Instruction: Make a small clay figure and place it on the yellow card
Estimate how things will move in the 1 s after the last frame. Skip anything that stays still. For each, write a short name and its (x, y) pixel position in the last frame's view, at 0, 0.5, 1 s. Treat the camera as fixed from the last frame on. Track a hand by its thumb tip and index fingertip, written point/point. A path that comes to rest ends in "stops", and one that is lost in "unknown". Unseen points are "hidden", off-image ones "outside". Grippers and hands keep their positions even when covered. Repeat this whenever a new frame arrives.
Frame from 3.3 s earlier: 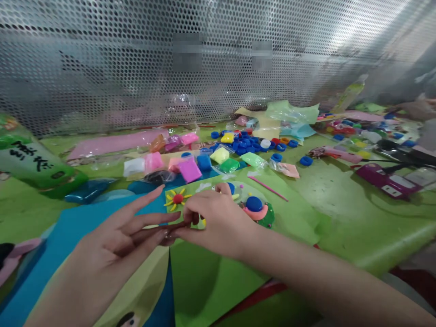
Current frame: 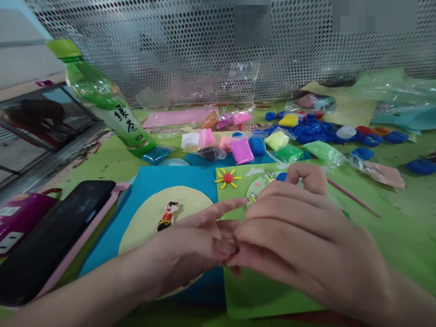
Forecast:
left hand: (229, 254)/(251, 207) (229, 245)/(249, 204) (220, 205)/(229, 178)
right hand: (239, 237)/(247, 249) (239, 231)/(237, 246) (239, 207)/(252, 224)

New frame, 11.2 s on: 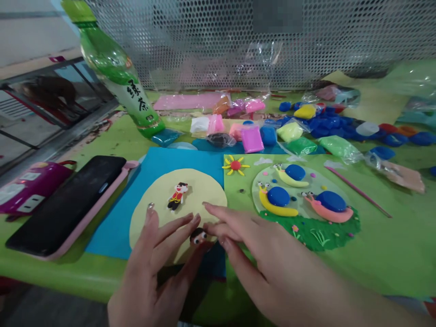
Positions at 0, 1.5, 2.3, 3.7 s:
small clay head with black hair: (199, 237) (208, 228) (209, 231) (217, 224)
left hand: (205, 242)/(195, 213) (206, 241)/(194, 219) (205, 239)/(189, 211) (210, 232)/(197, 199)
right hand: (229, 234)/(204, 204) (219, 244)/(208, 220) (222, 219)/(207, 215) (247, 197)/(226, 188)

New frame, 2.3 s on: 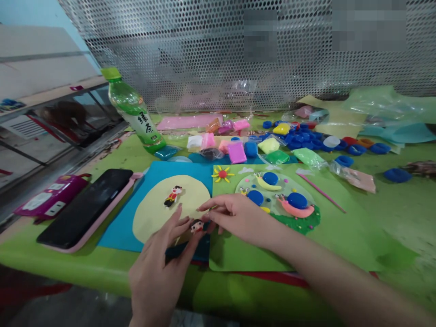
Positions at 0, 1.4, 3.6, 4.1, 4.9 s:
small clay head with black hair: (198, 227) (204, 221) (183, 214) stops
black clay in clear plastic bag: (211, 153) (211, 153) (211, 153) (211, 153) (192, 155)
left hand: (194, 232)/(181, 209) (198, 227)/(188, 201) unknown
right hand: (207, 216)/(196, 214) (228, 199)/(212, 192) (197, 220)/(195, 205) (221, 186)/(221, 178) (207, 160)/(205, 150)

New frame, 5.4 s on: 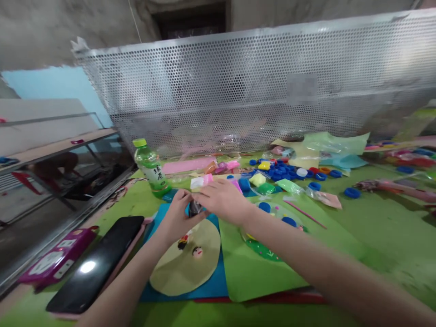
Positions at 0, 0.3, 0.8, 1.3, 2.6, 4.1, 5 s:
black clay in clear plastic bag: (195, 208) (224, 211) (242, 208) (243, 211) (240, 194) (232, 205) (244, 217)
left hand: (206, 206)/(199, 201) (231, 212)/(226, 205) (250, 215)/(240, 201) (253, 220)/(239, 207) (251, 202)/(238, 195) (237, 209)/(235, 197) (252, 220)/(244, 211)
right hand: (199, 205)/(197, 197) (232, 206)/(235, 202) (248, 204)/(249, 202) (245, 212)/(245, 205) (258, 190)/(258, 192) (250, 197)/(249, 201) (256, 223)/(252, 223)

